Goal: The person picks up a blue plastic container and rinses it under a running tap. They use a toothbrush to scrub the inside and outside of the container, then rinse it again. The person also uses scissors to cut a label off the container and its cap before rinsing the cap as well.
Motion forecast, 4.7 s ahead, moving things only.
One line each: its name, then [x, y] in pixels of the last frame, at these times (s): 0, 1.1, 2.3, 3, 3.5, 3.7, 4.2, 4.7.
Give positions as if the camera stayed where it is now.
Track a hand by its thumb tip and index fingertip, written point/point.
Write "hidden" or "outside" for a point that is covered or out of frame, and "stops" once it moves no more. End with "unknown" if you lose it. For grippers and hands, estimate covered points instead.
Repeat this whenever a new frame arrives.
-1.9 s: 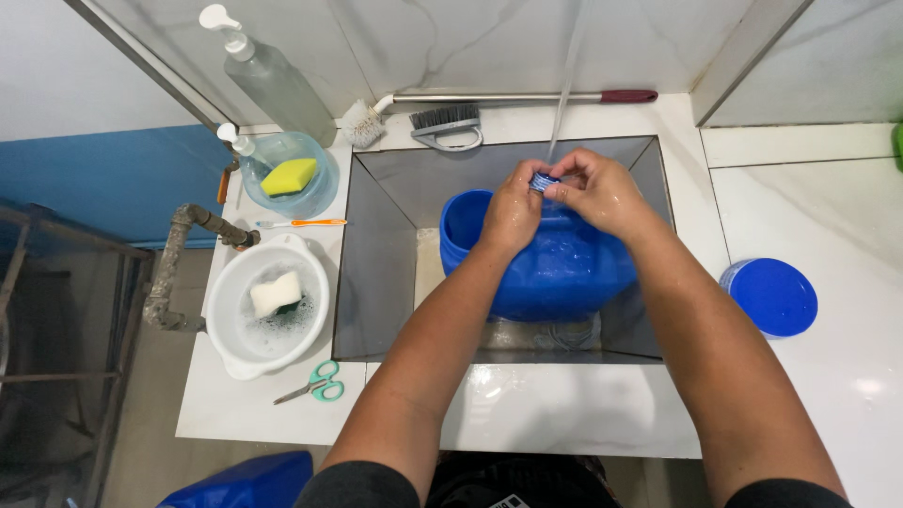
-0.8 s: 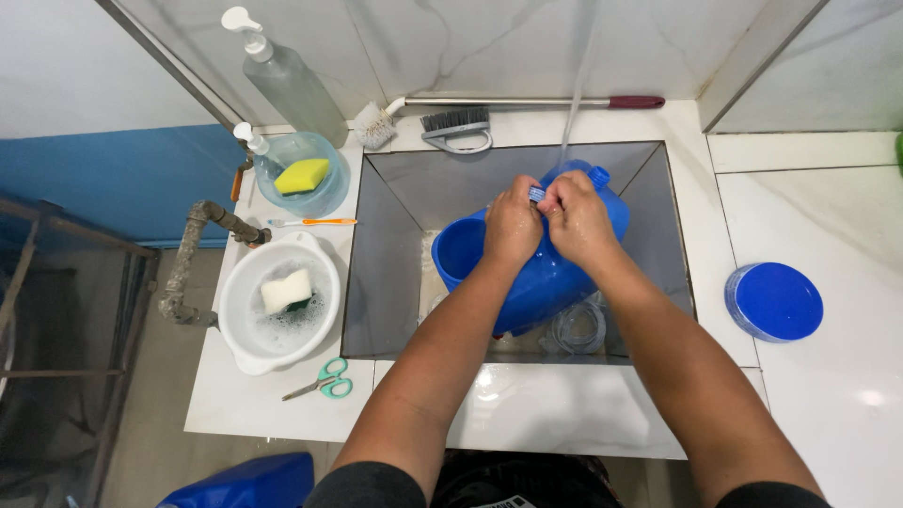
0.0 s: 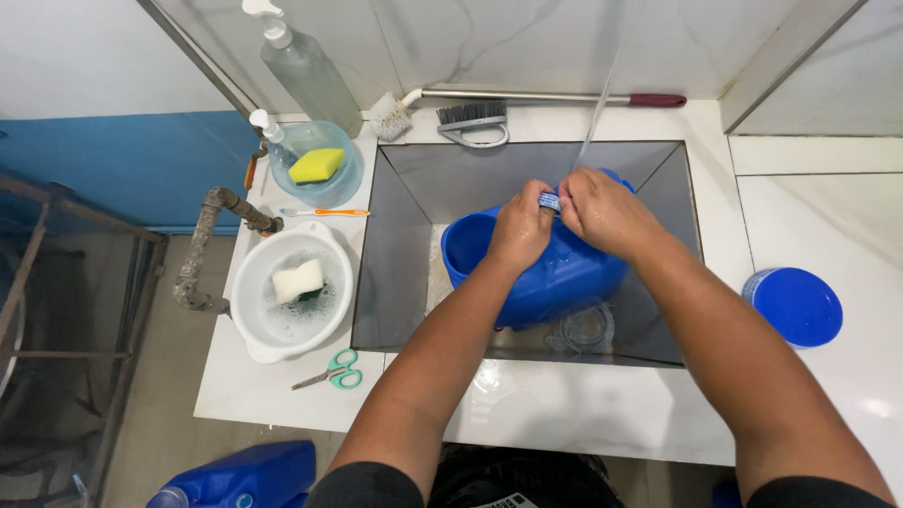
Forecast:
blue plastic water container: [550, 268] [514, 302] [489, 300] [485, 308] stops
small blue cap: [549, 200] [492, 289] [459, 299] [481, 218] [505, 213] [504, 213] [427, 244] [392, 329]
scissors with mint green handles: [334, 373] [334, 373] [309, 387] [550, 228] [575, 231] [568, 230] [495, 210] [353, 230]
printed plastic cap seal: [549, 202] [494, 288] [461, 300] [486, 218] [508, 212] [504, 211] [430, 244] [395, 327]
left hand: [551, 202]/[545, 189] [493, 291]/[495, 267] [458, 301]/[448, 289] [499, 233]/[495, 200] [521, 228]/[532, 204] [524, 229]/[523, 209] [449, 259]/[440, 227] [404, 343]/[401, 318]
right hand: [563, 200]/[569, 191] [397, 243]/[391, 234] [342, 376]/[343, 371] [556, 262]/[559, 207] [583, 270]/[580, 211] [574, 274]/[569, 213] [495, 246]/[516, 196] [363, 229]/[359, 217]

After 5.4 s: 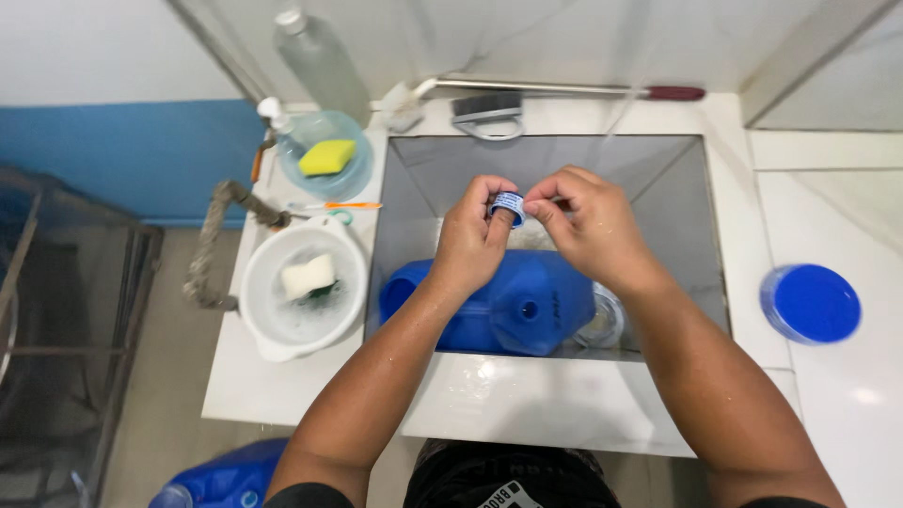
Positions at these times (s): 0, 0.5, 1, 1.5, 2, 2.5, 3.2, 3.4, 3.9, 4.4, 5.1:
blue plastic water container: [494, 303] [494, 303] [494, 303] [494, 303] [494, 303] [494, 303] [537, 261] [548, 254] [526, 252] [545, 249] [522, 253]
small blue cap: [506, 207] [595, 200] [597, 179] [591, 185] [597, 145] [601, 137] [601, 114] [595, 145] hidden hidden [582, 124]
printed plastic cap seal: [508, 203] [596, 197] [599, 174] [593, 182] [631, 203] hidden hidden hidden hidden hidden hidden
left hand: [511, 205]/[510, 192] [597, 201]/[600, 186] [599, 178]/[599, 164] [589, 190]/[600, 168] [593, 155]/[603, 137] [595, 87]/[608, 114] [558, 212]/[551, 189] [567, 183]/[560, 168] [514, 181]/[505, 167] [569, 182]/[557, 159] [520, 201]/[517, 183]
right hand: [526, 204]/[531, 199] [617, 203]/[621, 201] [623, 188]/[620, 169] [609, 191]/[618, 190] [656, 203]/[655, 211] [594, 150]/[601, 103] [587, 99]/[582, 104] [588, 115]/[579, 122] [579, 133]/[575, 136] [575, 114]/[572, 115] [579, 135]/[572, 116]

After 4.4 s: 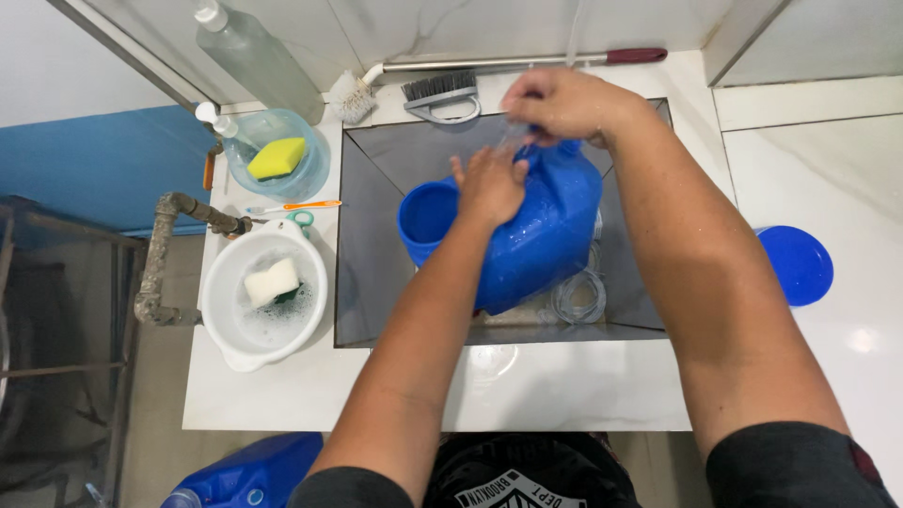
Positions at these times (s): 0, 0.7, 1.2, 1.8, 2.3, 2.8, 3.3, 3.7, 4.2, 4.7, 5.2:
blue plastic water container: [515, 233] [484, 240] [491, 235] [500, 238] [515, 221] [515, 217] [515, 229] [515, 218] [506, 127] [477, 137] [471, 98]
small blue cap: hidden [529, 101] [533, 144] hidden hidden hidden [564, 321] [494, 296] [460, 184] [751, 141] hidden
left hand: [525, 163]/[512, 140] [475, 187]/[473, 169] [487, 178]/[487, 160] [499, 184]/[492, 167] [528, 233]/[533, 194] [503, 221]/[495, 173] [584, 266]/[539, 205] [512, 238]/[493, 186] [372, 205]/[402, 207] [227, 204]/[287, 172] [349, 254]/[281, 141]
right hand: [516, 92]/[515, 93] [526, 113]/[518, 93] [531, 161]/[524, 141] [518, 143]/[548, 144] [535, 91]/[531, 85] [541, 68]/[541, 75] [524, 148]/[542, 150] [500, 171]/[531, 174] outside/[568, 6] [551, 84]/[519, 110] [542, 211]/[540, 206]

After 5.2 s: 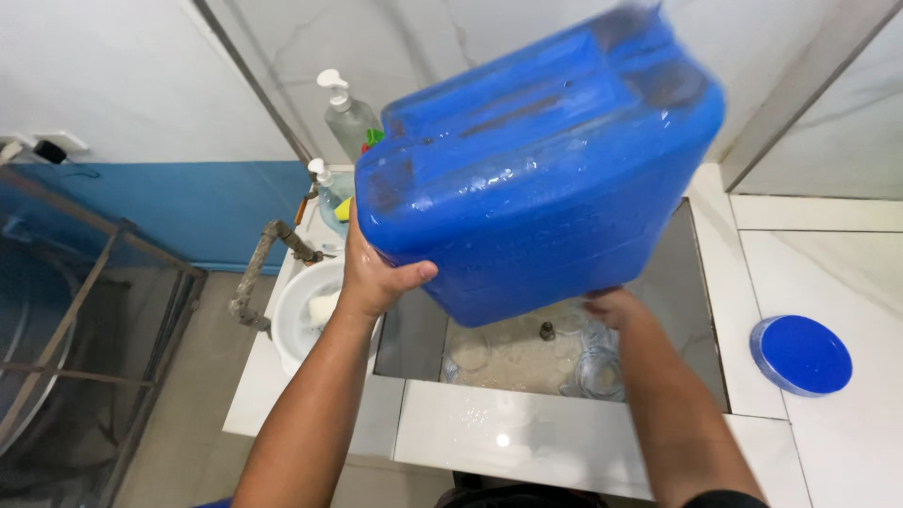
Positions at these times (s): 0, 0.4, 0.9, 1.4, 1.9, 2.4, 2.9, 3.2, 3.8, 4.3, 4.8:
blue plastic water container: [536, 176] [570, 260] [577, 259] [564, 293] [539, 300] [533, 291] [551, 299] [553, 315] [521, 332] [518, 337] [537, 304]
gray scrub brush: [497, 173] [497, 173] [497, 173] [497, 173] [497, 171] [539, 197] [617, 239] [528, 252] [530, 179] [536, 168] [536, 188]
left hand: [437, 272]/[397, 187] [571, 285]/[542, 201] [598, 269]/[560, 180] [557, 305]/[513, 240] [524, 346]/[493, 273] [509, 327]/[479, 263] [513, 324]/[484, 259] [518, 327]/[491, 259] [507, 390]/[501, 310] [512, 398]/[506, 315] [538, 345]/[525, 268]
right hand: [576, 282]/[575, 279] [632, 125]/[620, 121] [602, 131]/[588, 129] [577, 160]/[573, 162] [519, 213]/[508, 210] [552, 185]/[562, 167] [599, 228]/[617, 206] [532, 259]/[533, 225] [547, 189]/[544, 179] [535, 197]/[529, 170] [588, 193]/[584, 188]

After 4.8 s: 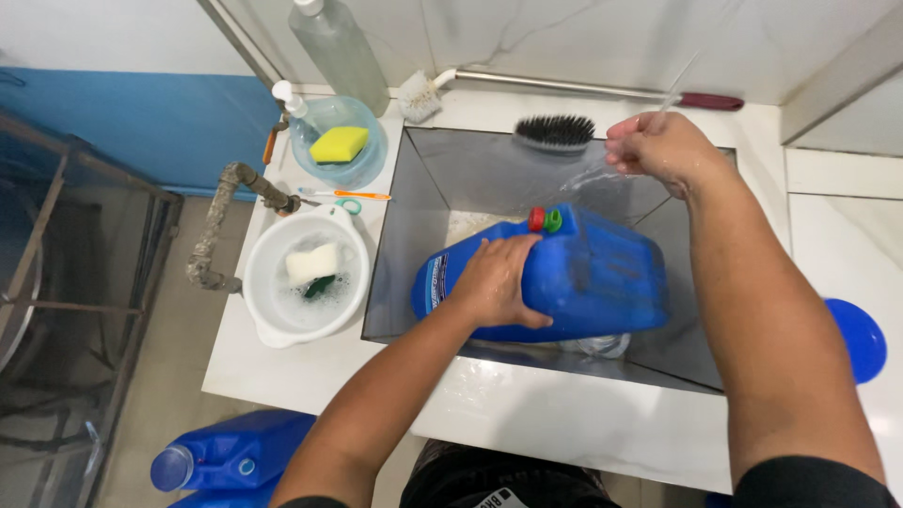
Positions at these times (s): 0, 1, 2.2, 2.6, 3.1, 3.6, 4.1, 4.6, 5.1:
blue plastic water container: [547, 279] [625, 255] [577, 339] [570, 323] [706, 397] [682, 322] [637, 335] outside outside
small blue cap: hidden hidden hidden hidden hidden outside [852, 244] hidden hidden
left hand: [545, 326]/[536, 236] [600, 280]/[614, 176] [536, 333]/[559, 225] [509, 314]/[509, 208] [517, 439]/[623, 355] [447, 360]/[481, 283] [431, 415]/[446, 334] [660, 236]/[613, 139] outside/[894, 114]
right hand: [617, 144]/[612, 137] [620, 166]/[623, 141] [556, 206]/[551, 206] [549, 183]/[572, 148] outside/[830, 335] [808, 414]/[799, 345] outside/[822, 313] outside [751, 329]/[831, 318]

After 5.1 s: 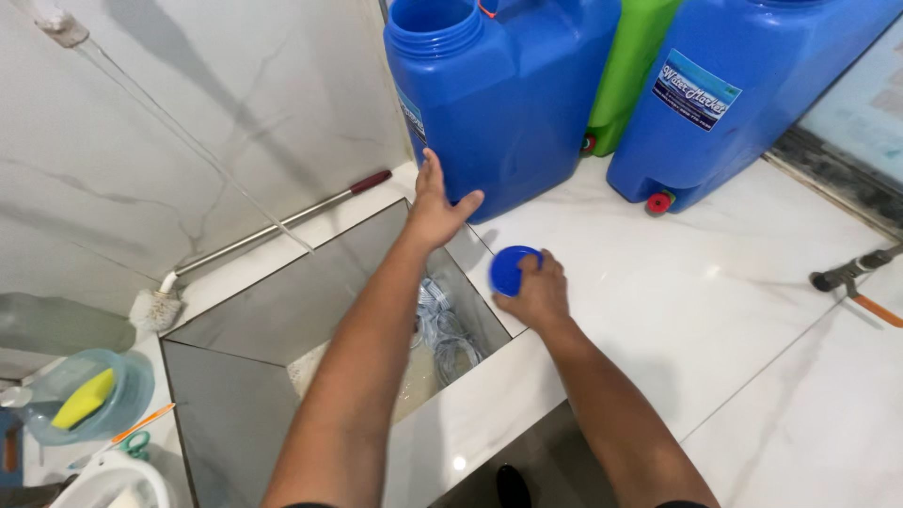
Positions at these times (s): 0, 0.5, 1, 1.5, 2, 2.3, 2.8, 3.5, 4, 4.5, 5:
blue plastic water container: [494, 106] [361, 249] stops
scissors with mint green handles: [127, 447] [127, 447] [127, 447] [127, 447] [127, 447] [127, 447] [119, 454] [193, 367] [218, 330] [176, 386] [148, 408]
large round blue lid: [516, 271] [264, 261] [167, 423] [152, 420] [206, 430] [283, 459] outside [163, 434] [154, 383] [110, 425] [86, 448]
left hand: [481, 194]/[425, 149] [311, 408]/[317, 395] [172, 425]/[207, 397] [178, 426]/[204, 413] [224, 435]/[245, 416] [279, 459]/[292, 459] outside [202, 414]/[209, 408] [233, 372]/[214, 353] [189, 396]/[173, 386] [179, 418]/[162, 406]
right hand: [494, 298]/[524, 258] [282, 274]/[299, 242] [240, 438]/[213, 406] [226, 423]/[231, 407] [258, 431]/[253, 425] [214, 437]/[215, 428] [172, 433]/[168, 428] [233, 383]/[205, 344] [247, 362]/[232, 313] [234, 395]/[192, 363] [213, 412]/[166, 382]

